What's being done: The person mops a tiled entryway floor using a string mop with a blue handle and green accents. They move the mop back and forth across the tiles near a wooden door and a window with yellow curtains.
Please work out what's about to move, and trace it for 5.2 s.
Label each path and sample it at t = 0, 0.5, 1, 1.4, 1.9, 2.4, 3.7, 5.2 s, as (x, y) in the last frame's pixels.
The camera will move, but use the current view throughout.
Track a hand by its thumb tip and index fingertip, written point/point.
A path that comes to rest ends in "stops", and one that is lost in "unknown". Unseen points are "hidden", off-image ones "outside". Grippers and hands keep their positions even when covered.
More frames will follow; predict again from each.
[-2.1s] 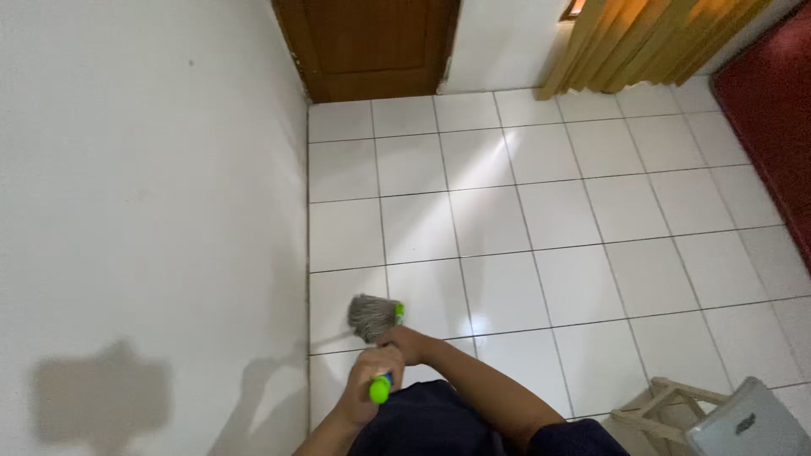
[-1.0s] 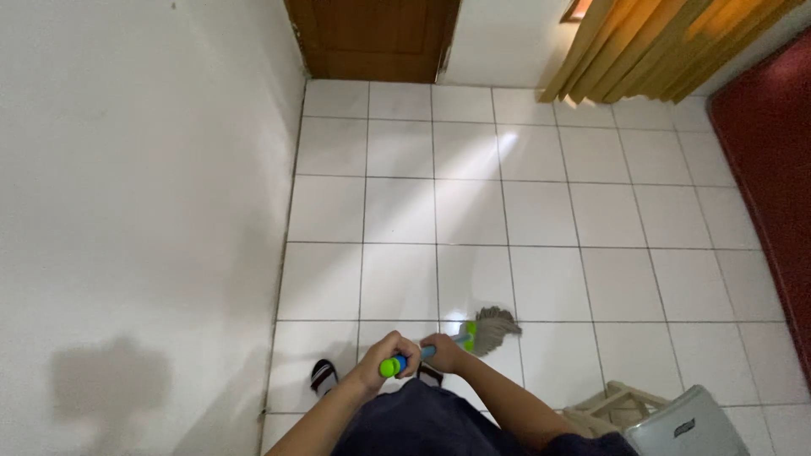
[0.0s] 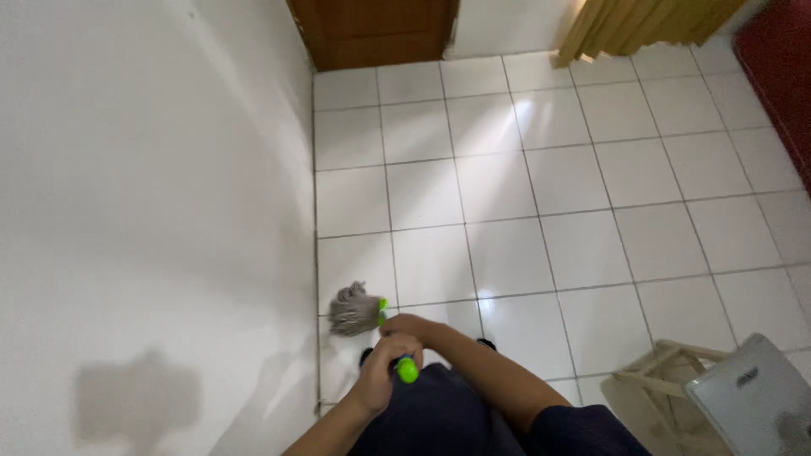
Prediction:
string mop with blue handle: (373, 315) (536, 304) (537, 290) (393, 274) (349, 269) (515, 252) (323, 234) (429, 194)
left hand: (400, 344)/(413, 371) (533, 308)/(526, 345) (489, 303)/(484, 335) (389, 309)/(382, 332) (371, 291)/(382, 312) (502, 276)/(480, 288) (380, 262)/(382, 280) (393, 198)/(406, 224)
right hand: (392, 345)/(386, 341) (518, 332)/(520, 329) (495, 308)/(496, 312) (383, 315)/(377, 310) (353, 312)/(363, 309) (484, 291)/(489, 288) (335, 279)/(344, 272) (410, 241)/(411, 236)

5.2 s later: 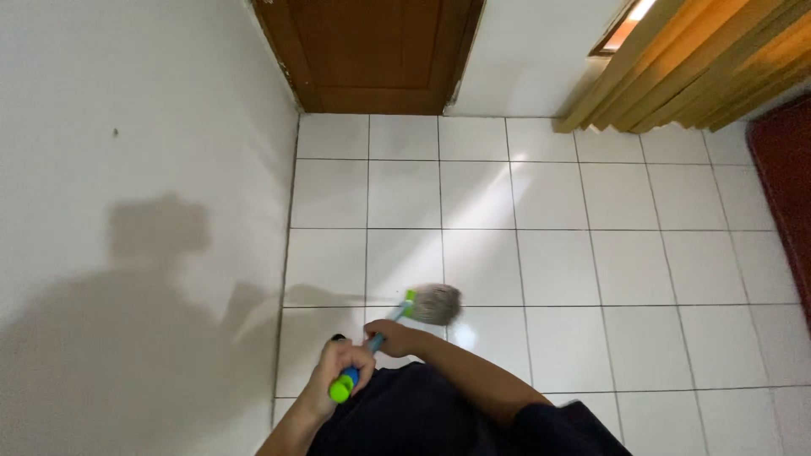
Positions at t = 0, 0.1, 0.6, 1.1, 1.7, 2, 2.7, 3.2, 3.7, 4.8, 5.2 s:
string mop with blue handle: (398, 313) (359, 307) (271, 294) (388, 279) (526, 290) (461, 270) (261, 232) (374, 225) (508, 250) (265, 202) (320, 200)
left hand: (346, 344)/(357, 377) (332, 351)/(341, 369) (280, 333)/(290, 351) (378, 295)/(375, 288) (468, 289)/(461, 313) (413, 282)/(410, 291) (265, 261)/(275, 290) (349, 230)/(351, 263) (446, 232)/(431, 255) (297, 229)/(272, 243) (314, 208)/(301, 221)
right hand: (373, 347)/(374, 344) (346, 349)/(337, 341) (288, 333)/(285, 327) (393, 312)/(388, 300) (482, 303)/(486, 307) (420, 294)/(428, 297) (272, 284)/(274, 276) (359, 269)/(358, 267) (460, 269)/(466, 264) (274, 255)/(285, 247) (330, 243)/(336, 242)

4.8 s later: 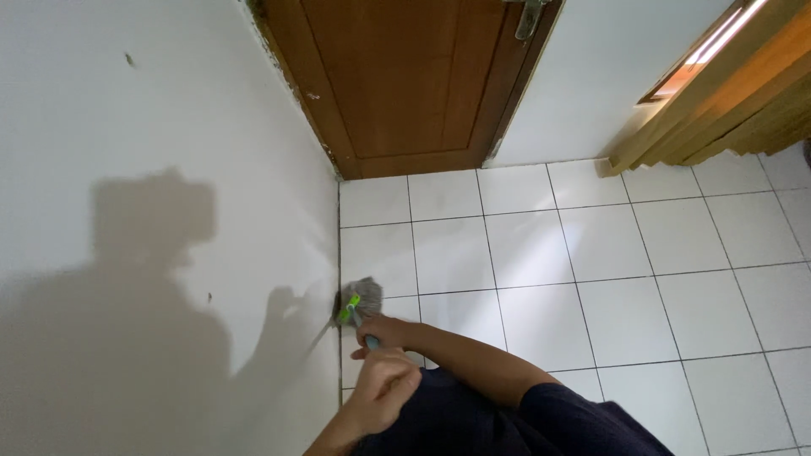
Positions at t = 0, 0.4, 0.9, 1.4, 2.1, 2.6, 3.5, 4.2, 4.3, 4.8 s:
string mop with blue handle: (356, 318) (410, 306) (586, 291) (567, 290) (356, 264) (422, 261) (571, 242) (348, 220) (331, 223) (412, 225)
left hand: (419, 377)/(395, 396) (433, 348)/(419, 362) (555, 301)/(541, 319) (508, 279)/(493, 306) (414, 309)/(402, 334) (430, 286)/(416, 302) (516, 254)/(521, 261) (382, 253)/(370, 272) (380, 249)/(366, 274) (411, 245)/(397, 261)
right hand: (359, 360)/(368, 349) (412, 337)/(416, 333) (540, 314)/(543, 313) (511, 308)/(513, 309) (354, 321)/(364, 310) (425, 299)/(418, 296) (518, 265)/(524, 273) (340, 278)/(355, 271) (337, 283)/(346, 274) (403, 272)/(414, 270)

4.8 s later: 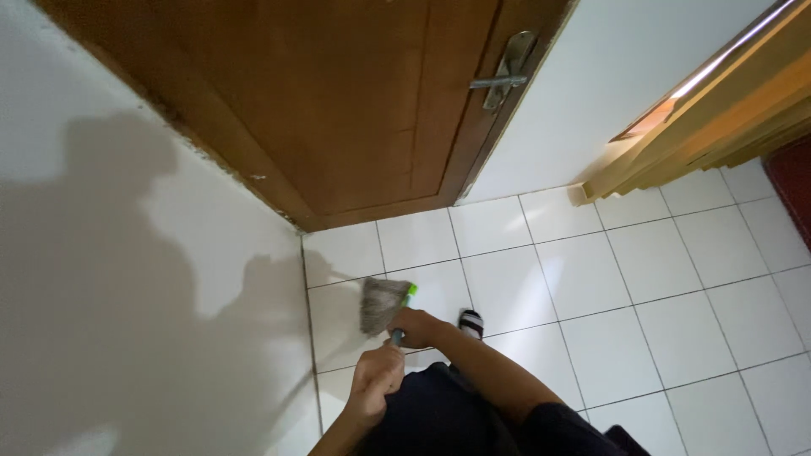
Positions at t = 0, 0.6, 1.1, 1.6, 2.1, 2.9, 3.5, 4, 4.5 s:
string mop with blue handle: (393, 308) (574, 231) (495, 257) (320, 308) (373, 315) (573, 320) (381, 337) (318, 383) (459, 353)
left hand: (398, 372)/(383, 391) (579, 288)/(550, 297) (479, 338)/(471, 348) (367, 423)/(352, 449) (444, 453)/outside (563, 399)/(549, 416) outside outside (512, 446)/outside
right hand: (386, 344)/(399, 340) (546, 265)/(546, 267) (458, 295)/(473, 302) (306, 358)/(318, 356) (365, 362)/(377, 359) (528, 340)/(539, 348) (355, 372)/(368, 373) (322, 429)/(331, 410) (455, 375)/(449, 370)

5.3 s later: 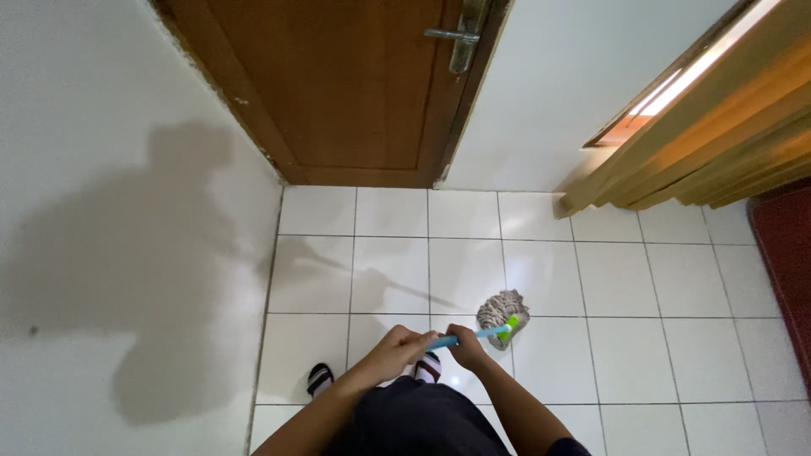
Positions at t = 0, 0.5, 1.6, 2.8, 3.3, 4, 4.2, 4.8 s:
string mop with blue handle: (484, 333) (333, 322) (452, 351) (275, 385) (281, 408) (524, 440) (527, 450) (340, 453)
left hand: (433, 335)/(419, 363) (320, 391)/(291, 423) (399, 373)/(382, 396) outside outside outside outside outside
right hand: (441, 339)/(447, 343) (311, 347)/(323, 345) (416, 366)/(418, 360) (282, 427)/(271, 409) (305, 434)/(294, 429) (482, 435)/(483, 427) (469, 448)/(476, 438) outside

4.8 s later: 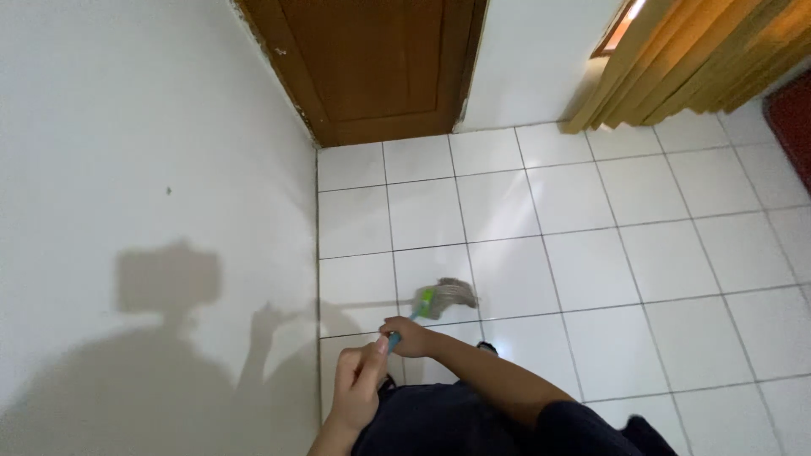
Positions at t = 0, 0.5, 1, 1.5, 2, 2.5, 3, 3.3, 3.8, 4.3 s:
string mop with blue handle: (416, 313) (318, 354) (481, 347) (599, 371) (477, 368) (321, 422) (413, 420) (517, 424) (601, 444) (471, 444)
left hand: (381, 346)/(372, 384) (390, 399)/(367, 430) (503, 400)/(486, 427) (570, 403)/(555, 431) (466, 431)/outside outside outside outside outside outside
right hand: (388, 350)/(387, 346) (327, 393)/(340, 382) (468, 373)/(465, 373) (549, 383)/(553, 381) (436, 390)/(449, 390) (330, 451)/(341, 437) (418, 438)/(418, 436) (490, 442)/(497, 437) (542, 449)/(548, 446) (427, 451)/(451, 449)

